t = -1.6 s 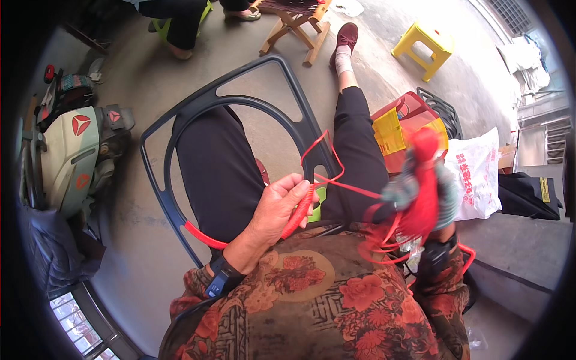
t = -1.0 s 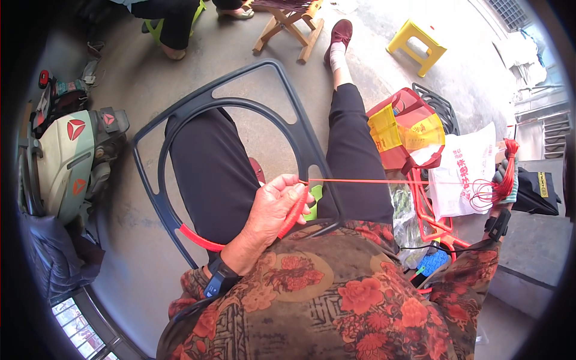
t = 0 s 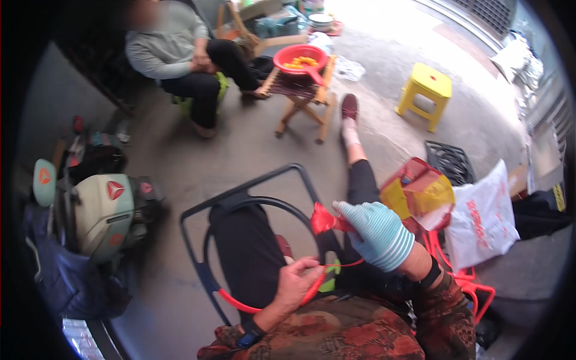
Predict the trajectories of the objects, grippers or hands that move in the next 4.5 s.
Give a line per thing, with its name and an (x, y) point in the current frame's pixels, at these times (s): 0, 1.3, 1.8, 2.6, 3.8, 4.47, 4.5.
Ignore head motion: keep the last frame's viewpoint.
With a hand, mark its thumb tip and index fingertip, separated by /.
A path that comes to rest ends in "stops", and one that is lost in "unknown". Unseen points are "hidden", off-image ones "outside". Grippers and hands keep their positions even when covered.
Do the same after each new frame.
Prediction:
bundle of red plastic cord: (331, 221) (366, 259) (439, 221) (504, 193) (315, 280) (469, 213) (474, 209)
left hand: (320, 270)/(319, 267) (328, 268)/(333, 269) (316, 263)/(322, 266) (312, 261)/(314, 261) (312, 264)/(315, 259) (315, 263)/(323, 265) (315, 263)/(323, 264)
right hand: (355, 234)/(342, 209) (384, 245)/(374, 236) (466, 207)/(450, 194) (504, 187)/(499, 189) (326, 279)/(318, 269) (473, 196)/(457, 199) (478, 194)/(464, 197)

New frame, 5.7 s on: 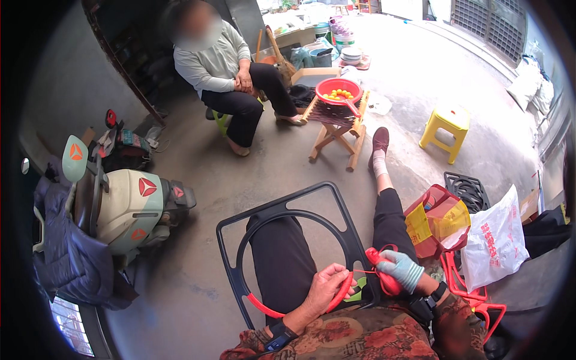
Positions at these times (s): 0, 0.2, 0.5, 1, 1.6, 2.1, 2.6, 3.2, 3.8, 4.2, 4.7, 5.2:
dark plastic frame with round opening: (292, 258) (296, 256) (296, 257) (294, 257) (294, 257) (301, 256) (302, 258) (296, 258) (301, 260) (306, 257) (302, 261) (297, 259)
bundle of red plastic cord: (383, 273) (390, 258) (348, 227) (342, 269) (386, 281) (481, 213) (356, 241) (357, 280) (464, 241) (505, 225) (347, 246) (356, 273)
left hand: (345, 272)/(349, 273) (348, 271)/(351, 272) (349, 273)/(351, 271) (350, 272)/(346, 268) (348, 268)/(350, 272) (354, 270)/(358, 272) stops
right hand: (378, 266)/(375, 263) (385, 250)/(384, 248) (367, 235)/(359, 216) (340, 256)/(330, 244) (393, 271)/(375, 255) (480, 217)/(485, 204) (374, 242)/(372, 234) (372, 283)/(360, 268) (476, 225)/(455, 228) (509, 205)/(500, 206) (371, 244)/(362, 233) (366, 266)/(355, 258)

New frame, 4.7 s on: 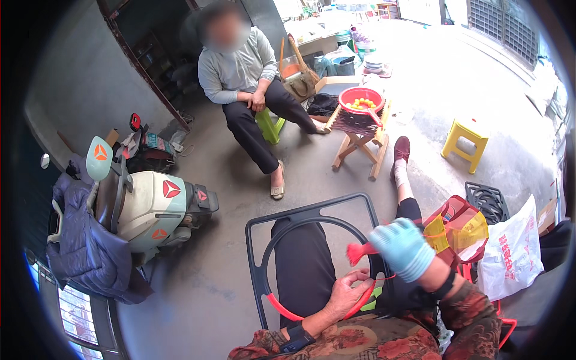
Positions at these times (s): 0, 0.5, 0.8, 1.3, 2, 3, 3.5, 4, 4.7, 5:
bundle of red plastic cord: (362, 252) (369, 279) (365, 293) (503, 249) (353, 255) (366, 290) (489, 245) (473, 213) (360, 270) (367, 291)
right hand: (386, 251)/(377, 240) (379, 273)/(368, 264) (376, 295)/(370, 286) (512, 232)/(500, 230) (374, 252)/(363, 238) (378, 298)/(371, 283) (497, 227)/(481, 227) (482, 200)/(480, 194) (365, 263)/(355, 250) (378, 294)/(371, 285)

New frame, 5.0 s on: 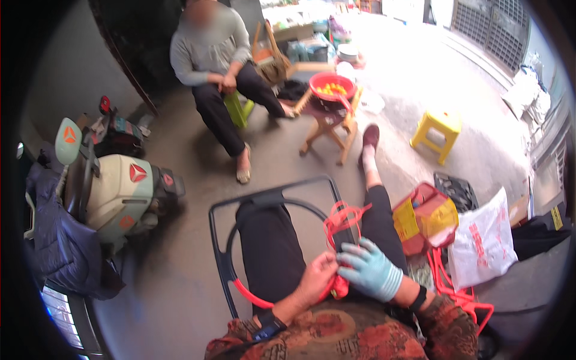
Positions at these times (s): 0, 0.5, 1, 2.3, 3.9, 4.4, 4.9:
bundle of red plastic cord: (339, 274) (465, 232) (444, 202) (362, 261) (330, 245) (365, 264) (476, 225)
right hand: (351, 278)/(343, 268) (474, 214)/(457, 203) (451, 184)/(449, 182) (363, 272)/(360, 256) (338, 242)/(324, 229) (368, 271)/(363, 254) (474, 210)/(473, 207)

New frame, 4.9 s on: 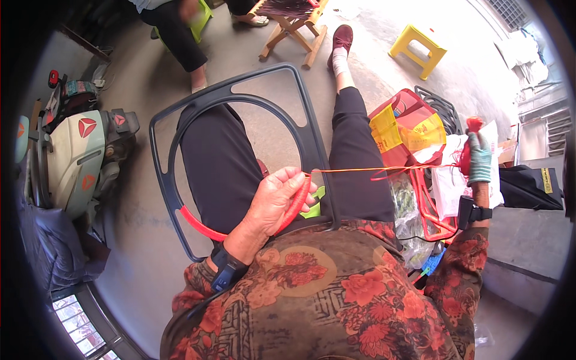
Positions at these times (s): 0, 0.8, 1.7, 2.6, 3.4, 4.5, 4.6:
bundle of red plastic cord: (469, 151) (268, 130) (426, 160) (283, 148) (315, 188) (457, 119) (447, 110)
right hand: (468, 132)/(466, 130) (283, 167)/(273, 156) (438, 147)/(411, 135) (297, 154)/(283, 139) (324, 198)/(314, 174) (465, 99)/(453, 95) (458, 89)/(447, 86)

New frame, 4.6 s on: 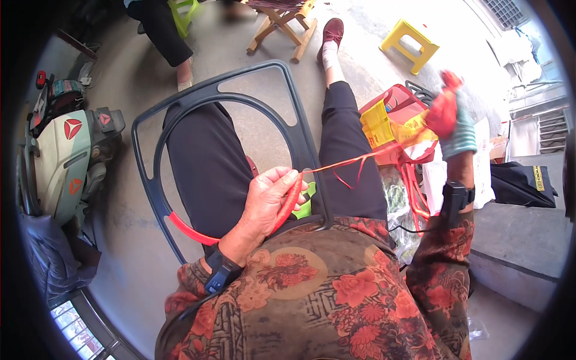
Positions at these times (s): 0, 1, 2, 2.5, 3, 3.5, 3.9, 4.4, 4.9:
dark plastic frame with round opening: (228, 163) (224, 163) (229, 161) (231, 164) (225, 165) (226, 161) (218, 157) (199, 169) (221, 162)
bundle of red plastic cord: (443, 108) (300, 191) (485, 119) (310, 109) (298, 115) (422, 92) (367, 187) (321, 197) (400, 137)
left hand: (291, 171)/(297, 174) (292, 163)/(302, 151) (297, 170)/(302, 174) (298, 172)/(302, 180) (292, 173)/(303, 182) (289, 170)/(303, 176) (271, 164)/(283, 161) (233, 133)/(236, 142) (267, 191)/(271, 191)
right hand: (454, 88)/(443, 83) (317, 190)/(302, 179) (501, 107)/(490, 94) (305, 96)/(313, 67) (290, 96)/(278, 108) (431, 65)/(418, 62) (358, 178)/(350, 178) (307, 200)/(307, 201) (424, 113)/(411, 114)

